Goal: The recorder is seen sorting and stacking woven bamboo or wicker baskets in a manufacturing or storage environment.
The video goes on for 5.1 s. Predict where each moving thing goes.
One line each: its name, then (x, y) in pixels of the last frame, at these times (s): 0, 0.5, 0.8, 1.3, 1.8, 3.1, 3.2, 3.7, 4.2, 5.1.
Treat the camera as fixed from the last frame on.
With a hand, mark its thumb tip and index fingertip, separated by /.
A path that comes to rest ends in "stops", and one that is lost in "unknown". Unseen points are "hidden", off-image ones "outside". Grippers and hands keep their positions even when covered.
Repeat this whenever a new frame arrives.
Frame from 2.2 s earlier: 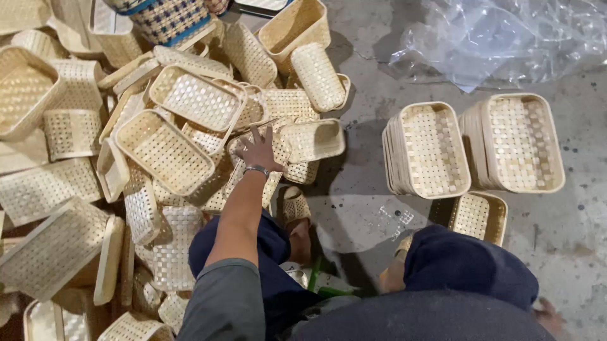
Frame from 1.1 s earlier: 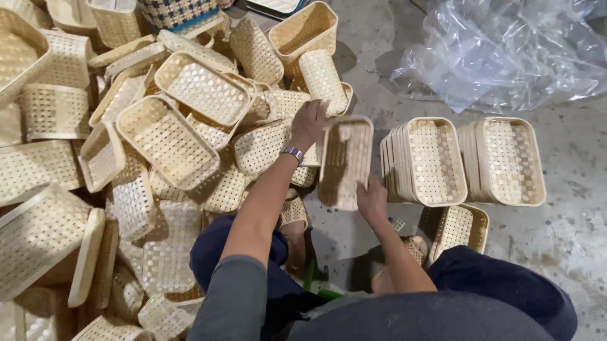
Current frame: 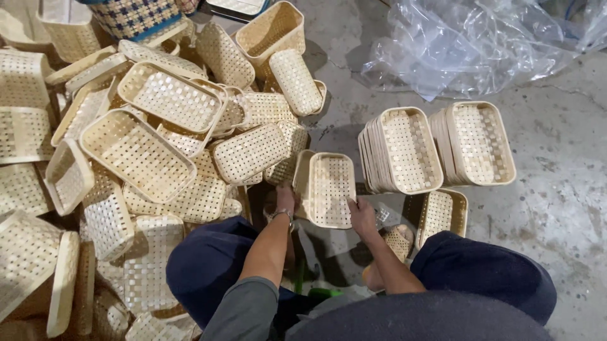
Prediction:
woven bamboo basket: (332, 190) (338, 158) (341, 160) (358, 152) (349, 164) (324, 166) (326, 164) (322, 165) (320, 162) (559, 240)
woven bamboo basket: (304, 182) (308, 153) (316, 156) (342, 153) (332, 165) hidden hidden hidden hidden hidden
woven bamboo basket: (249, 152) (249, 152) (249, 152) (249, 152) (248, 160) (272, 203) (269, 203) (268, 202) hidden hidden
left hand: (288, 185)/(292, 190) (304, 175)/(294, 165) (312, 178)/(314, 162) (318, 167)/(315, 157) (242, 167)/(244, 146) (282, 184)/(314, 168) (281, 183)/(313, 167) (284, 182)/(312, 165) (286, 182)/(318, 165) (300, 149)/(290, 136)
right hand: (348, 199)/(351, 202) (361, 173)/(366, 177) (364, 176)/(368, 181) (366, 175)/(366, 170) (364, 184)/(365, 176) (355, 180)/(360, 170) (356, 178)/(361, 169) (353, 176)/(358, 168) (353, 177)/(358, 164) (573, 270)/(569, 270)

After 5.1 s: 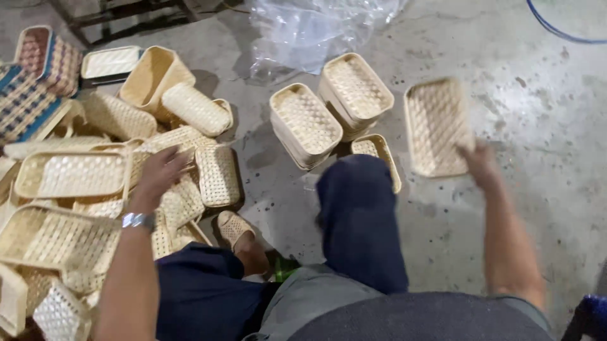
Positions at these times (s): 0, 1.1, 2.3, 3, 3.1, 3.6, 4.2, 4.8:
woven bamboo basket: (438, 128) (375, 172) (383, 169) (306, 180) stops
woven bamboo basket: (217, 175) (217, 175) (217, 175) (219, 187) (226, 189) (249, 194) (248, 178) (186, 146)
woven bamboo basket: (72, 174) (72, 174) (72, 174) (72, 174) (72, 174) (72, 174) (72, 174) (122, 168)
left hand: (187, 153)/(180, 148) (161, 189)/(149, 186) (155, 197)/(143, 190) (219, 207)/(190, 196) (223, 208)/(192, 198) (248, 206)/(254, 210) (132, 177)/(105, 193) (125, 187)/(113, 182)
right hand: (456, 145)/(456, 147) (388, 181)/(386, 181) (403, 185)/(395, 186) (345, 116)/(340, 96) (274, 144)/(268, 122) (241, 217)/(244, 209) (266, 186)/(265, 183) (214, 158)/(216, 159)

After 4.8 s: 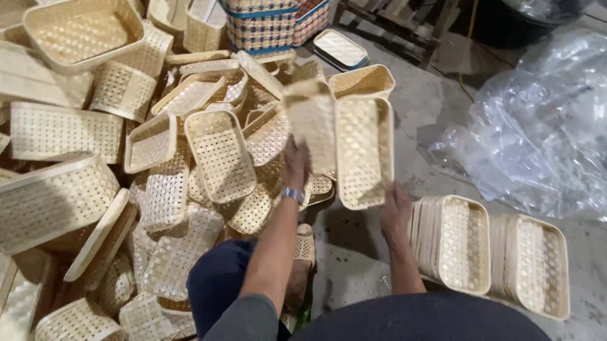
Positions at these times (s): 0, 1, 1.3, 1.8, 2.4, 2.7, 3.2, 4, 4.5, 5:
woven bamboo basket: (364, 152) (368, 150) (401, 184) (380, 165) (372, 148) (365, 149) (412, 158) (355, 157) (352, 152) (366, 151)
woven bamboo basket: (268, 135) (268, 135) (286, 123) (316, 111) (343, 133) hidden hidden hidden hidden hidden
woven bamboo basket: (220, 155) (220, 155) (220, 155) (220, 155) (220, 155) (220, 155) (243, 161) (320, 160) hidden hidden
left hand: (304, 141)/(297, 128) (332, 156)/(345, 148) (275, 116)/(259, 100) (303, 117)/(297, 105) (336, 149)/(345, 145) (329, 146)/(350, 147) (243, 153)/(210, 138) (316, 132)/(318, 125) (311, 129)/(328, 121) (319, 128)/(344, 122)
right hand: (389, 188)/(386, 188) (387, 176)/(382, 174) (419, 208)/(417, 203) (396, 194)/(389, 192) (392, 177)/(388, 177) (386, 176)/(382, 172) (415, 190)/(420, 184) (380, 182)/(377, 175) (380, 173)/(376, 168) (393, 181)/(394, 166)

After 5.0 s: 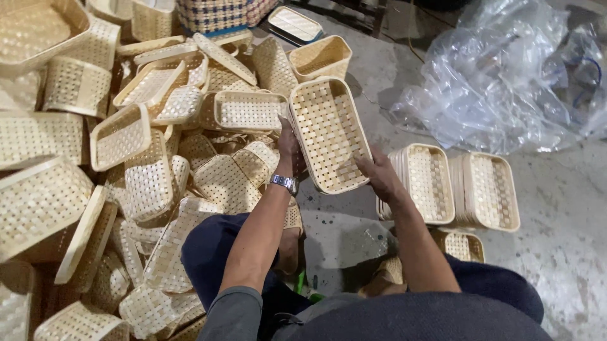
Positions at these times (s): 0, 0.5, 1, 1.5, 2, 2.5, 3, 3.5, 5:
woven bamboo basket: (329, 134) (493, 129) (528, 291) (463, 262) (455, 257) (468, 257) (473, 251) stops
woven bamboo basket: (251, 111) (251, 111) (251, 111) (251, 111) (251, 111) (251, 111) (251, 111) (251, 111) (309, 144)
woven bamboo basket: hidden hidden hidden hidden hidden hidden hidden (203, 110) (251, 106)
left hand: (281, 118)/(305, 110) (432, 97)/(418, 81) (379, 158)/(372, 147) (306, 141)/(297, 133) (313, 146)/(302, 138) (314, 153)/(302, 141) (290, 141)/(280, 130) (256, 148)/(240, 121) (238, 117)/(232, 114)
right hand: (357, 157)/(357, 144) (510, 181)/(515, 158) (525, 325)/(528, 312) (473, 291)/(478, 278) (476, 282)/(494, 281) (492, 283)/(491, 284) (532, 278)/(538, 285) (515, 213)/(524, 206) (328, 163)/(322, 163)

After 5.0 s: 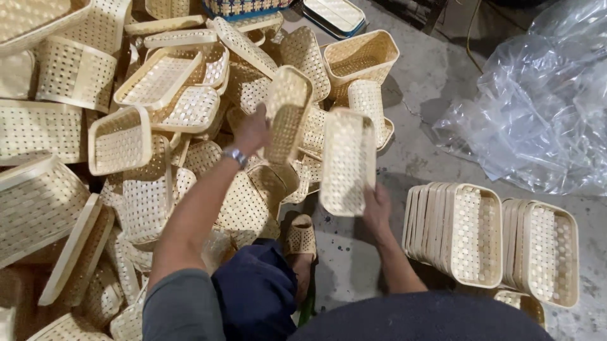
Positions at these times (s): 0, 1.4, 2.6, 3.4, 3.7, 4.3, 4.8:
woven bamboo basket: (347, 162) (381, 168) (391, 190) (429, 169) (395, 174) (416, 183) (412, 205)
woven bamboo basket: (287, 114) (356, 170) hidden hidden hidden hidden hidden
woven bamboo basket: (268, 184) (279, 138) (363, 195) (369, 166) (361, 179) hidden hidden
left hand: (271, 125)/(266, 120) (310, 163)/(311, 146) (358, 184)/(377, 174) (357, 178)/(373, 174) (356, 185)/(378, 178) (366, 166)/(379, 179) (285, 161)/(301, 148)
right hand: (367, 187)/(360, 185) (388, 196)/(381, 191) (425, 218)/(417, 214) (440, 208)/(437, 197) (420, 205)/(418, 195) (419, 222)/(429, 194) (418, 230)/(419, 216)

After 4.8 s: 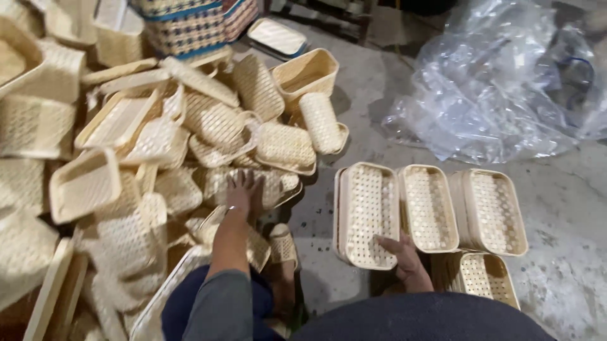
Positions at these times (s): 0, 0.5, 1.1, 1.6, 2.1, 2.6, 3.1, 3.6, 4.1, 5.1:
woven bamboo basket: (371, 215) (365, 213) (373, 196) (371, 205) (375, 214) (444, 187) (593, 245) (516, 317) (486, 308) (490, 312)
woven bamboo basket: (243, 187) (274, 165) (343, 207) hidden hidden hidden hidden hidden hidden hidden
left hand: (247, 192)/(261, 176) (272, 166)/(265, 157) (331, 181)/(339, 169) (328, 190)/(347, 179) (343, 205)/(348, 185) (427, 193)/(420, 159) (521, 211)/(527, 215) (489, 274)/(470, 282) (463, 267)/(454, 266) (472, 260)/(453, 249)
right hand: (379, 239)/(380, 225) (375, 238)/(378, 219) (389, 230)/(398, 198) (388, 237)/(406, 198) (407, 226)/(421, 188) (494, 242)/(489, 191) outside outside/(537, 336) outside/(514, 330) outside

